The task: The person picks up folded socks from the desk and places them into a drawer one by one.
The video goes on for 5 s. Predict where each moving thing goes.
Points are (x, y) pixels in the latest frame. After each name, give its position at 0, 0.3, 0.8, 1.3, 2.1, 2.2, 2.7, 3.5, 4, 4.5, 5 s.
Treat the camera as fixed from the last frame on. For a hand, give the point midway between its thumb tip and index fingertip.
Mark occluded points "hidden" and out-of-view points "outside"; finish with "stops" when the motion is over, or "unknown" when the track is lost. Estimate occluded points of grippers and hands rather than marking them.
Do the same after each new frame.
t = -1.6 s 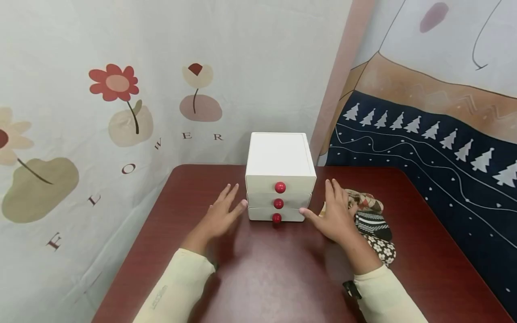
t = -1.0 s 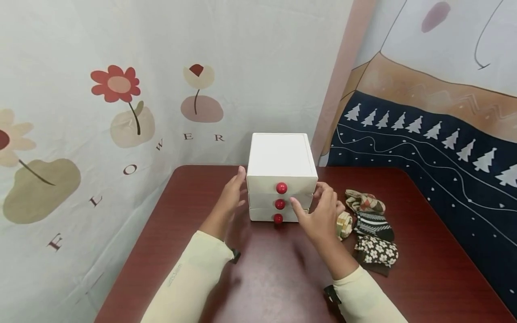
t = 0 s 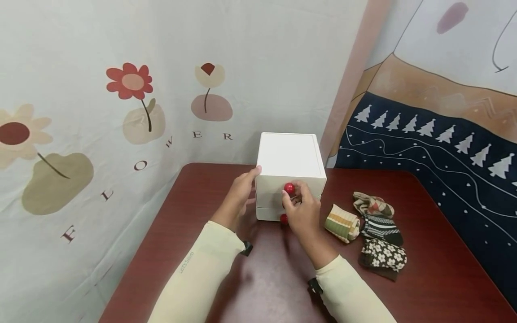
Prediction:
white drawer with red knob: (290, 186) (290, 188) (290, 195) (290, 200) stops
right hand: (280, 188) (280, 193) (281, 208) (281, 218) (309, 230) (313, 233) (332, 231) (329, 220) stops

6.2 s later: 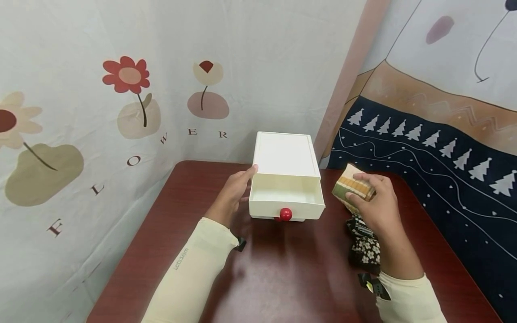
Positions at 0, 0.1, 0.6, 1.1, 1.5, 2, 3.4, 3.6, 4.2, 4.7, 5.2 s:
folded cream, orange and green socks: (351, 187) (350, 184) (318, 170) (287, 178) (273, 185) (266, 190) (273, 190) stops
right hand: (345, 186) (344, 183) (310, 173) (277, 182) (266, 192) (261, 195) (286, 188) (295, 186) (331, 183) (345, 190) (357, 207)

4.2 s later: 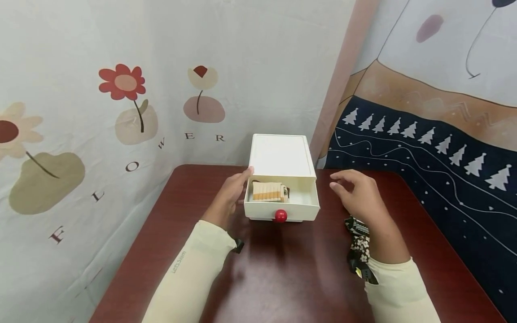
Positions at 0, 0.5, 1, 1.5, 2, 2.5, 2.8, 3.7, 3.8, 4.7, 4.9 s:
folded dark socks with white flowers: (360, 248) (360, 248) (360, 248) (360, 248) (360, 248) (360, 252) (360, 251) (356, 249) (356, 247) (342, 214) (338, 208)
right hand: (326, 182) (340, 189) (353, 206) (359, 218) (361, 238) (358, 244) (356, 246) (356, 243) (357, 241) (350, 206) (349, 197)

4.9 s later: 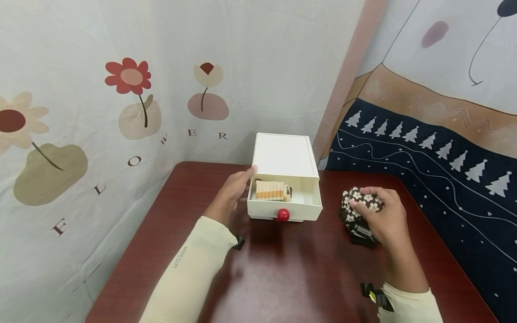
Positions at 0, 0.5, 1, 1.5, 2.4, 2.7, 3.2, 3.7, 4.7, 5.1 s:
folded dark socks with white flowers: (360, 204) (353, 186) (331, 177) (309, 183) (298, 188) (297, 192) (295, 193) (294, 193) (300, 185) (300, 185)
right hand: (351, 198) (344, 179) (322, 170) (300, 175) (291, 181) (293, 184) (291, 188) (290, 190) (286, 200) (278, 210)

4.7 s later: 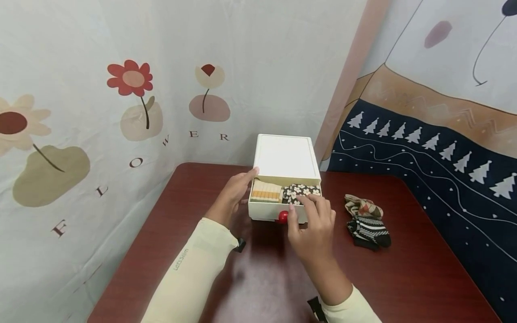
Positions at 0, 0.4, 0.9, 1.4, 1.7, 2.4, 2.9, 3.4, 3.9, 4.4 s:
white drawer with red knob: (285, 204) (285, 204) (286, 203) (287, 195) (287, 190) (286, 185) stops
right hand: (287, 202) (279, 212) (276, 216) (276, 203) (275, 195) (275, 188) (277, 192) (274, 206) stops

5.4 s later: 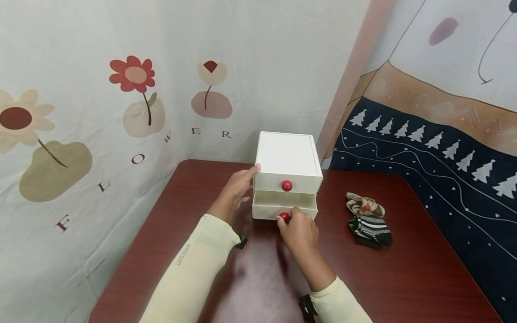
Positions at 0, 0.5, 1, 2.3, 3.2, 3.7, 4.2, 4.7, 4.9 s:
folded black socks with white stripes: (370, 231) (370, 231) (370, 231) (370, 231) (370, 231) (370, 231) (358, 224) (356, 224) (354, 222)
right hand: (276, 221) (276, 226) (277, 232) (293, 226) (343, 210) (349, 219) (351, 221) (349, 222) (349, 225)

